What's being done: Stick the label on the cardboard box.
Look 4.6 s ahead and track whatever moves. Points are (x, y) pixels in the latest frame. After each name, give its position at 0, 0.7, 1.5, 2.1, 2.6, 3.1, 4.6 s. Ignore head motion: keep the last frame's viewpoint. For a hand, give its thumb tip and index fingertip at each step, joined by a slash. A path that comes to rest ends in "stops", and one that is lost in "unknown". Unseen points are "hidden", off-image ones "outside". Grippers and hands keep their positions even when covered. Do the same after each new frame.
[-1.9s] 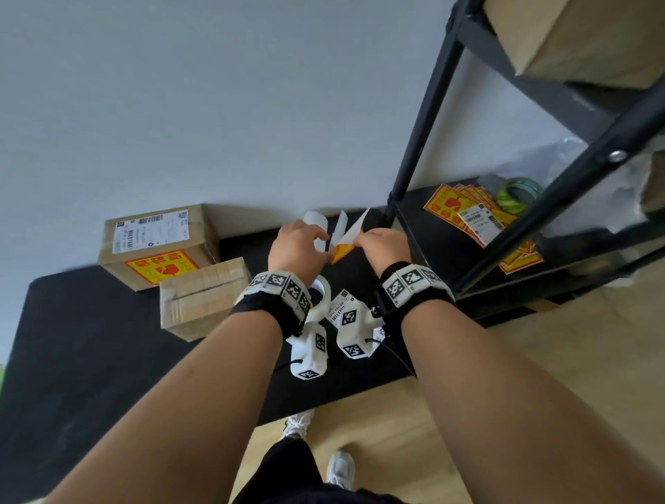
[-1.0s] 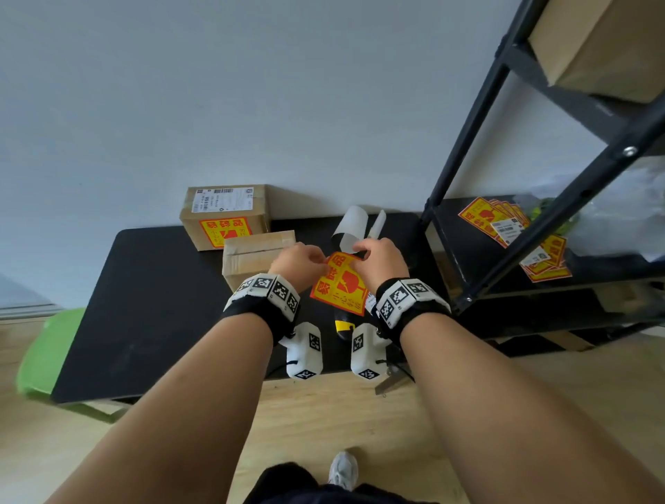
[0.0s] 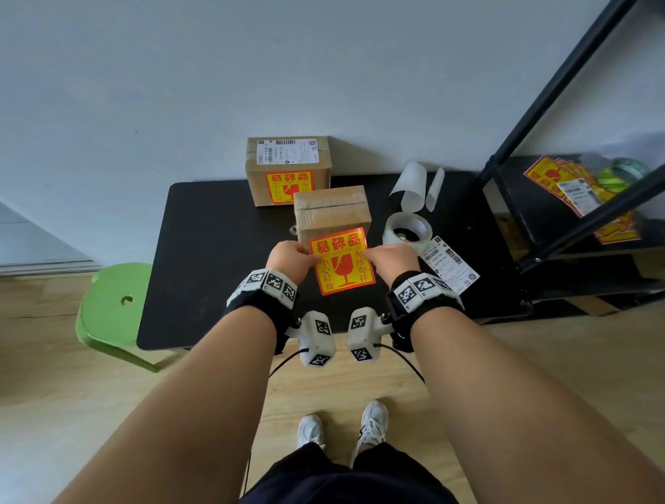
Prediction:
red and yellow fragile sticker: (342, 261) (341, 257) (338, 251) (341, 260) (342, 257) (337, 245) (336, 240)
left hand: (319, 255)/(316, 261) (324, 243)/(319, 254) (320, 241)/(317, 246) (318, 244)/(306, 238) (312, 235)/(310, 235) (316, 227)/(309, 230) (314, 219)/(306, 233)
right hand: (364, 252)/(363, 263) (358, 248)/(355, 249) (359, 239)/(359, 237) (362, 241)/(356, 239) (359, 236)/(359, 238) (352, 233)/(358, 236) (356, 218)/(363, 222)

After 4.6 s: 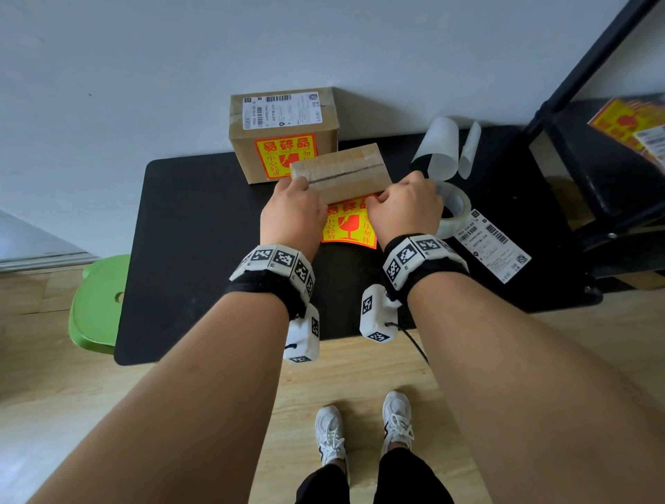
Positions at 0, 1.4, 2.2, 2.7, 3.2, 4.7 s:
red and yellow fragile sticker: (348, 222) (338, 212) (338, 212) (339, 212) (339, 213) (330, 244)
small cardboard box: (341, 181) (336, 208) (337, 210) (337, 210) (337, 211) (328, 215)
left hand: (318, 196)/(310, 214) (317, 202)/(308, 210) (315, 250)/(297, 204) (313, 250)/(297, 212) (313, 201)/(305, 213) (307, 243)/(292, 209)
right hand: (374, 192)/(383, 197) (360, 180)/(375, 184) (364, 242)/(386, 187) (344, 238)/(377, 201) (361, 209)/(369, 205) (353, 239)/(368, 225)

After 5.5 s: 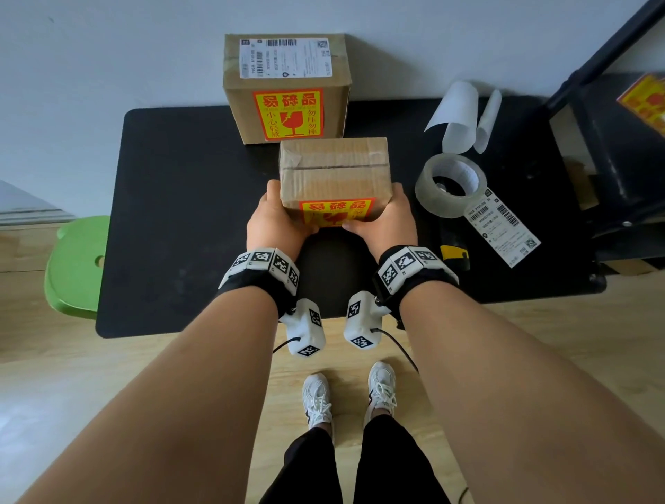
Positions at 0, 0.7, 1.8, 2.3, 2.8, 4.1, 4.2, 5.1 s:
white shipping label: (502, 228) (502, 228) (497, 227) (527, 189) (553, 129) (586, 110) (585, 112) (607, 167)
left hand: (316, 225)/(287, 194) (317, 221)/(301, 217) (498, 243)/(496, 233) (515, 217)/(495, 202) (532, 158)/(520, 137) (580, 147)/(583, 130) (577, 153)/(580, 129) (605, 157)/(608, 154)
right hand: (342, 223)/(376, 195) (402, 212)/(407, 197) (524, 244)/(528, 227) (557, 207)/(547, 217) (577, 175)/(576, 182) (609, 159)/(605, 165) (607, 158)/(607, 161) (600, 163)/(607, 165)

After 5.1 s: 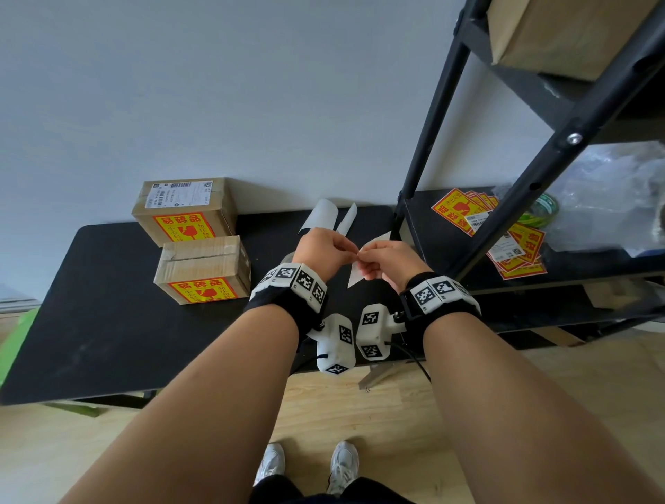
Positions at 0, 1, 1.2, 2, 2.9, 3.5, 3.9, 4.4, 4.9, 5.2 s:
white shipping label: (366, 261) (362, 261) (363, 261) (333, 248) (278, 215) (307, 226) (319, 252) (320, 238) (265, 250) (220, 240)
white label backing paper: hidden hidden hidden (358, 251) (367, 278) (342, 275) stops
left hand: (355, 255)/(358, 253) (359, 254)/(361, 253) (359, 255)/(361, 254) (307, 237)/(309, 238) (245, 215)/(249, 213) (284, 217)/(289, 218) (313, 233)/(315, 235) (293, 235)/(289, 230) (230, 229)/(234, 235) (174, 227)/(184, 233)
right hand: (360, 258)/(358, 260) (363, 258)/(360, 262) (363, 257)/(361, 263) (382, 260)/(379, 268) (372, 262)/(373, 271) (333, 224)/(333, 241) (328, 232)/(332, 246) (338, 241)/(335, 243) (282, 245)/(280, 247) (247, 250)/(251, 244)

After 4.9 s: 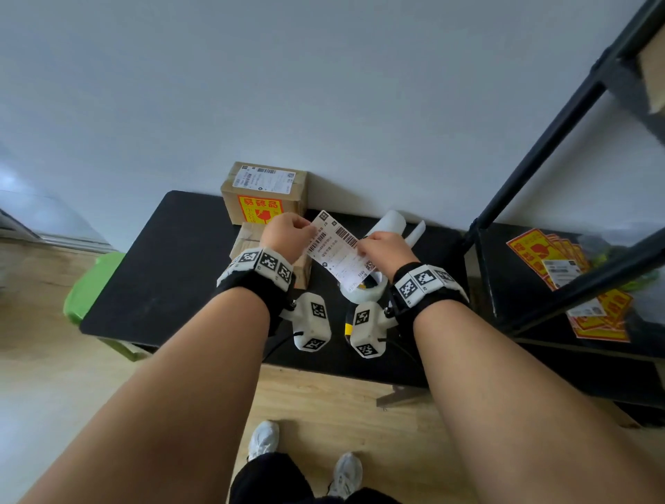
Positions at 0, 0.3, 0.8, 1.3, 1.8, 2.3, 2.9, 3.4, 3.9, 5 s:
white shipping label: (340, 249) (299, 231) (267, 232) (268, 238) stops
left hand: (313, 223)/(314, 229) (263, 210)/(270, 217) (234, 223)/(235, 231) (239, 228)/(242, 238) (244, 225)/(242, 239) (245, 227)/(245, 242) (245, 227)/(233, 235) (256, 238)/(259, 219) (259, 246)/(256, 222) (250, 226)/(255, 221)
right hand: (358, 249)/(356, 250) (322, 246)/(327, 241) (295, 237)/(311, 231) (295, 243)/(293, 238) (299, 238)/(298, 231) (297, 237)/(300, 230) (298, 238)/(301, 231) (281, 242)/(285, 229) (280, 243)/(293, 223) (301, 245)/(305, 223)

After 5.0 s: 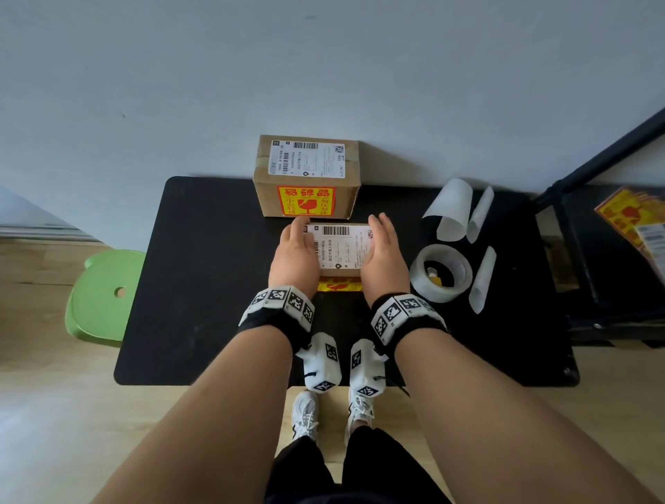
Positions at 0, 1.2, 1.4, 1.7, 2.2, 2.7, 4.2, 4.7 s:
red and yellow fragile sticker: (339, 285) (334, 286) (319, 286) (268, 276) (190, 219) (214, 197) stops
small cardboard box: (339, 257) (334, 257) (319, 258) (264, 246) (189, 191) (211, 174) stops
white shipping label: (339, 246) (334, 248) (320, 248) (263, 236) (183, 178) (208, 159) stops
white label backing paper: (482, 280) (482, 280) (482, 280) (482, 280) (482, 280) (482, 280) (482, 280) (491, 261)
left hand: (307, 229)/(308, 219) (308, 238)/(305, 246) (285, 237)/(288, 253) (220, 232)/(222, 247) (146, 183)/(138, 192) (161, 175)/(159, 157) (364, 184)/(379, 169) (424, 279)/(431, 271)
right hand: (373, 246)/(372, 216) (373, 230)/(374, 238) (352, 234)/(353, 246) (287, 232)/(296, 230) (202, 187)/(213, 184) (236, 156)/(230, 143) (446, 238)/(451, 225) (480, 283)/(473, 286)

